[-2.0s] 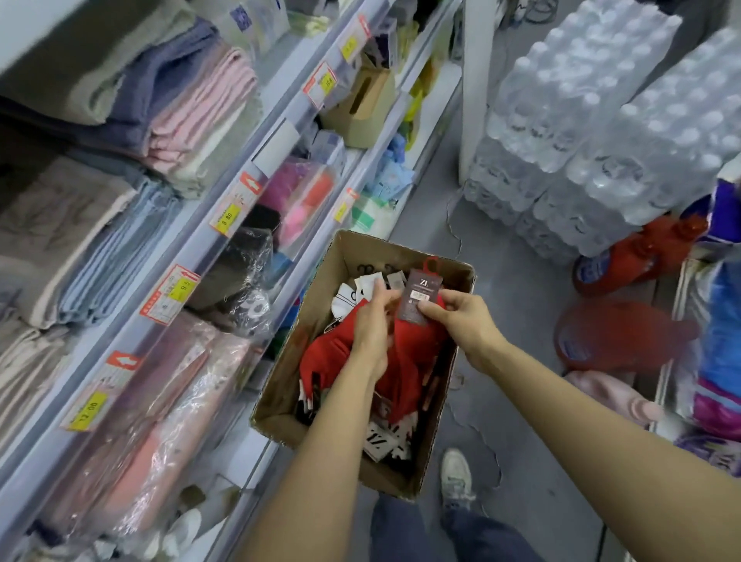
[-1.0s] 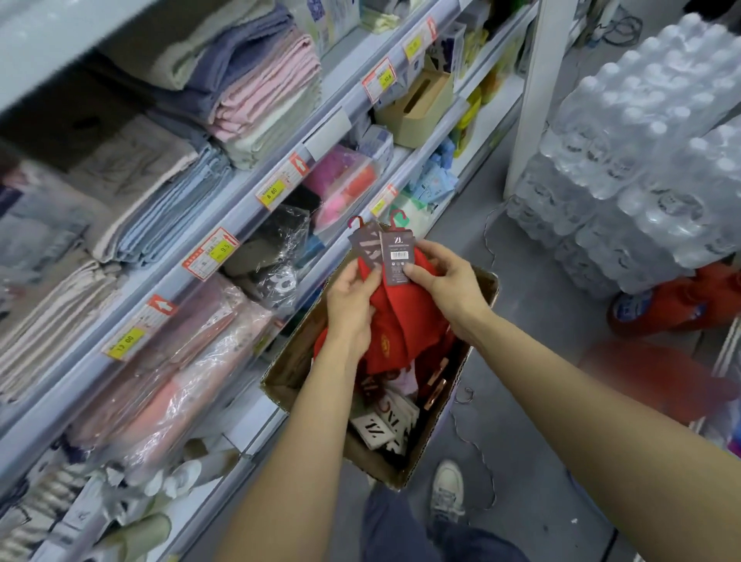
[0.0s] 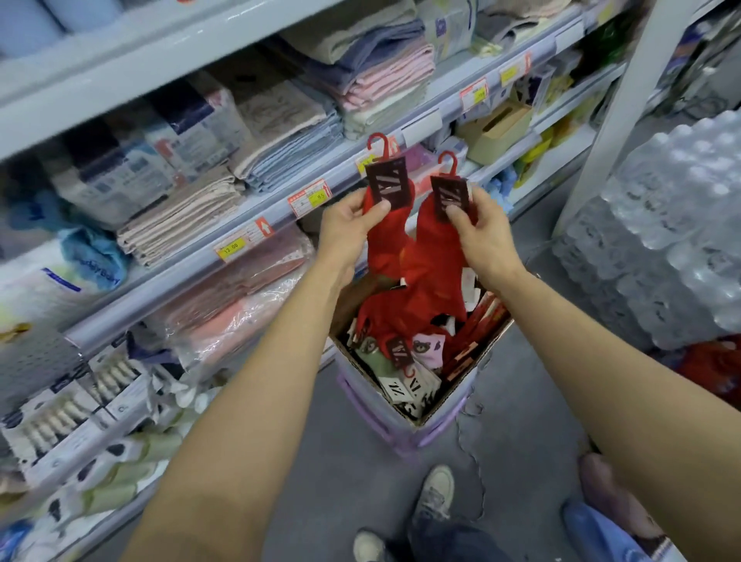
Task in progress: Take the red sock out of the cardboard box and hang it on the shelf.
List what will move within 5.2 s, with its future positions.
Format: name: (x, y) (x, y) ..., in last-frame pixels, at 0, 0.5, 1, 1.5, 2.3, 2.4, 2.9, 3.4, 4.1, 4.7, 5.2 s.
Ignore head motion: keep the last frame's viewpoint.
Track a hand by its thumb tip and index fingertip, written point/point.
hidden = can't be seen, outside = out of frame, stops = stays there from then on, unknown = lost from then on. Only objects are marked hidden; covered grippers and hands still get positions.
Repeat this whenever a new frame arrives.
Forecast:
red sock with brown tag: (439, 249) (392, 212) (217, 211) outside hidden hidden hidden hidden hidden hidden hidden
red sock with brown tag: (388, 232) (294, 210) (59, 242) outside hidden hidden hidden hidden hidden hidden hidden
left hand: (384, 212)/(384, 196) (282, 167)/(278, 146) outside outside unknown
right hand: (450, 207)/(440, 194) (392, 158)/(409, 128) (164, 170)/(180, 121) outside unknown

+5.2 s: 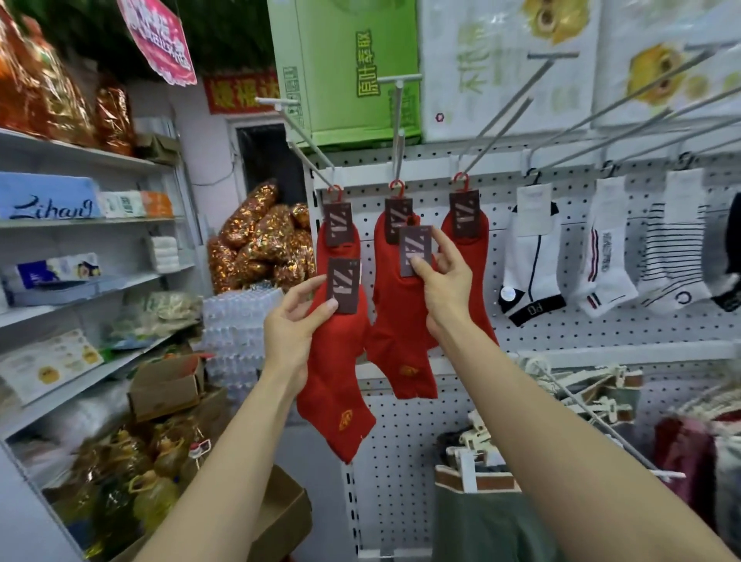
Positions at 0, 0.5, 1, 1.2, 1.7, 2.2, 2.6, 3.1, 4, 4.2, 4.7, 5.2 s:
red sock with brown tag: (403, 319) (397, 278) (417, 321) hidden hidden hidden hidden hidden hidden hidden hidden hidden
red sock with brown tag: (336, 359) (338, 353) (381, 319) (401, 313) (398, 284) (398, 290) (398, 284) (394, 286) (394, 286) (394, 286) hidden hidden
left hand: (338, 303)/(328, 280) (342, 296)/(332, 270) (384, 263)/(371, 243) (403, 248)/(391, 233) (400, 166)/(395, 160) (399, 168)/(397, 161) (402, 200)/(391, 179) (419, 352)/(406, 321) outside outside unknown
right hand: (409, 261)/(427, 226) (397, 219)/(415, 186) (407, 239)/(413, 217) (413, 250)/(427, 217) (405, 219)/(417, 186) (400, 219)/(413, 190) (417, 234)/(425, 210) (458, 343)/(464, 317) outside outside unknown

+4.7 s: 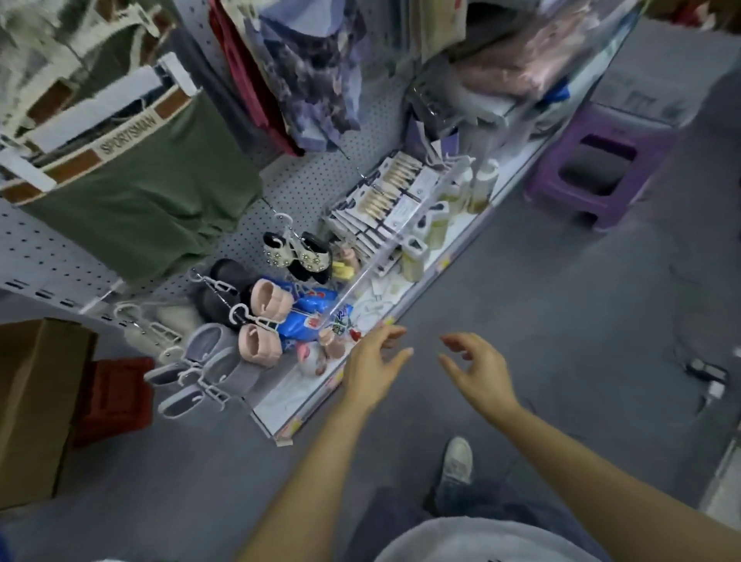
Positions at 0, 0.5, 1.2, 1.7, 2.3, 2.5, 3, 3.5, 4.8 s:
red sock with brown tag: hidden hidden (667, 37) (667, 37) (667, 37) (675, 30) outside outside (727, 12)
red sock with brown tag: hidden hidden hidden hidden hidden hidden outside (679, 28) (657, 67)
left hand: (409, 350)/(404, 332) (529, 237)/(529, 225) (642, 93)/(654, 73) (710, 4)/outside (686, 23)/(669, 18) (699, 18)/(667, 20) outside (675, 26)/(669, 23) (662, 57)/(644, 52)
right hand: (441, 355)/(442, 339) (557, 255)/(563, 242) (674, 95)/(689, 79) (738, 13)/outside (726, 3)/outside (718, 11)/(722, 5) outside outside outside

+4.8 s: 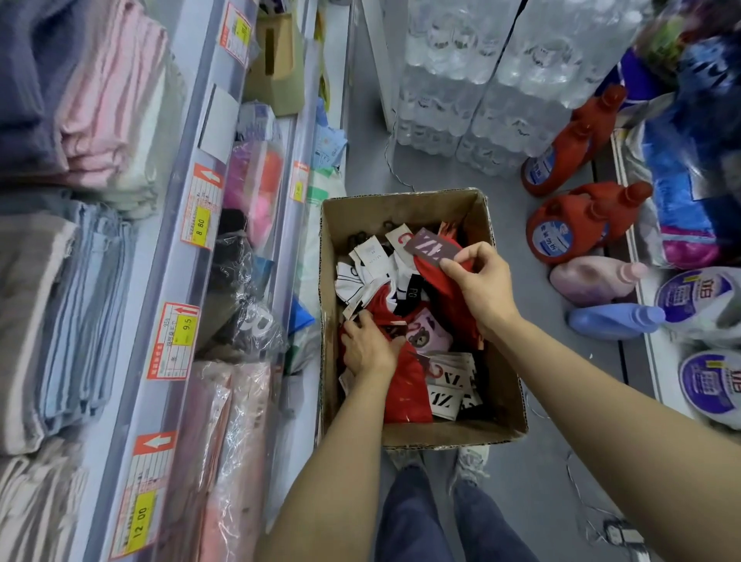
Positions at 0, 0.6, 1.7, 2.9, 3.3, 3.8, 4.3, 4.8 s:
red sock with brown tag: (449, 287) (422, 264) outside hidden hidden hidden hidden hidden
red sock with brown tag: (403, 373) (370, 322) outside hidden hidden hidden hidden hidden
left hand: (399, 336)/(368, 319) (355, 287)/(347, 281) unknown
right hand: (443, 259)/(455, 264) (425, 242)/(433, 233) unknown

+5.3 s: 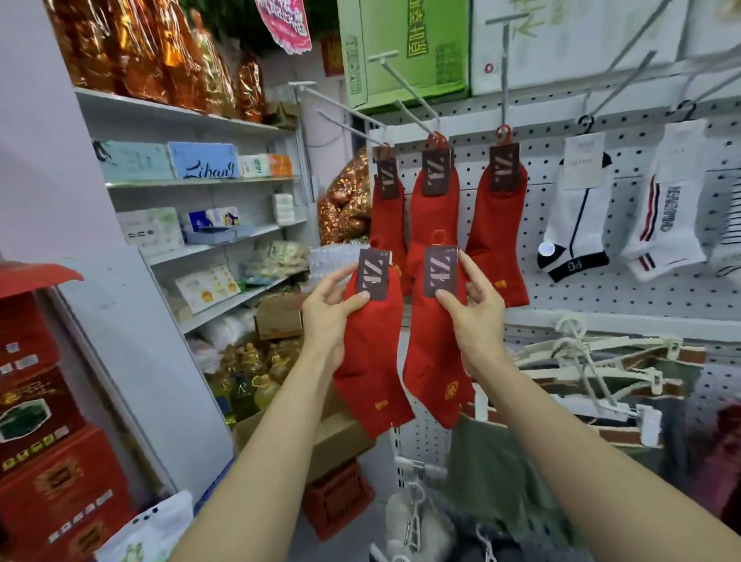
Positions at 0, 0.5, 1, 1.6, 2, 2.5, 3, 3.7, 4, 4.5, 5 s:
red sock with brown tag: (435, 336) (429, 235) (437, 234) stops
red sock with brown tag: (373, 345) (368, 317) (379, 306) (431, 300) (493, 292) (509, 232) (501, 233) stops
left hand: (373, 300)/(360, 268) (363, 267)/(355, 236) (376, 257)/(367, 227) (430, 252)/(422, 218) (485, 199)/(481, 178) (510, 90)/(503, 84) (506, 88)/(503, 80) (489, 126)/(483, 114) (473, 236)/(467, 224) (473, 372)/(473, 350) outside
right hand: (440, 295)/(457, 253) (430, 195)/(452, 150) (430, 196)/(446, 158) (459, 242)/(463, 224) (510, 233)/(526, 203) (519, 175)/(530, 145) (504, 176)/(518, 152) (512, 189)/(529, 164) (514, 221)/(522, 205) (522, 375)/(530, 352) outside

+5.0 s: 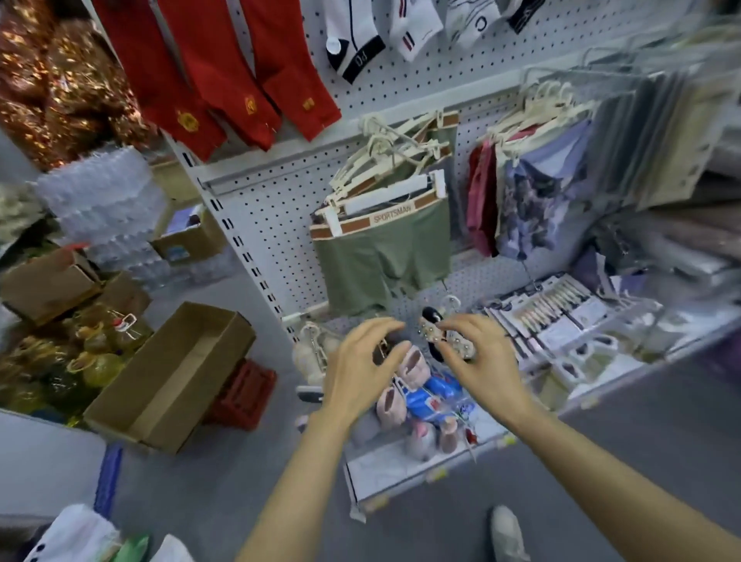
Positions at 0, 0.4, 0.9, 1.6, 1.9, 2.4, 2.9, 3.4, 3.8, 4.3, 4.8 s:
left hand: (407, 340)/(403, 325) (511, 428)/(501, 415) (692, 440)/(681, 423) outside outside outside outside outside outside outside outside
right hand: (438, 340)/(437, 329) (545, 429)/(546, 417) (728, 470)/(728, 457) outside outside outside outside outside outside outside outside

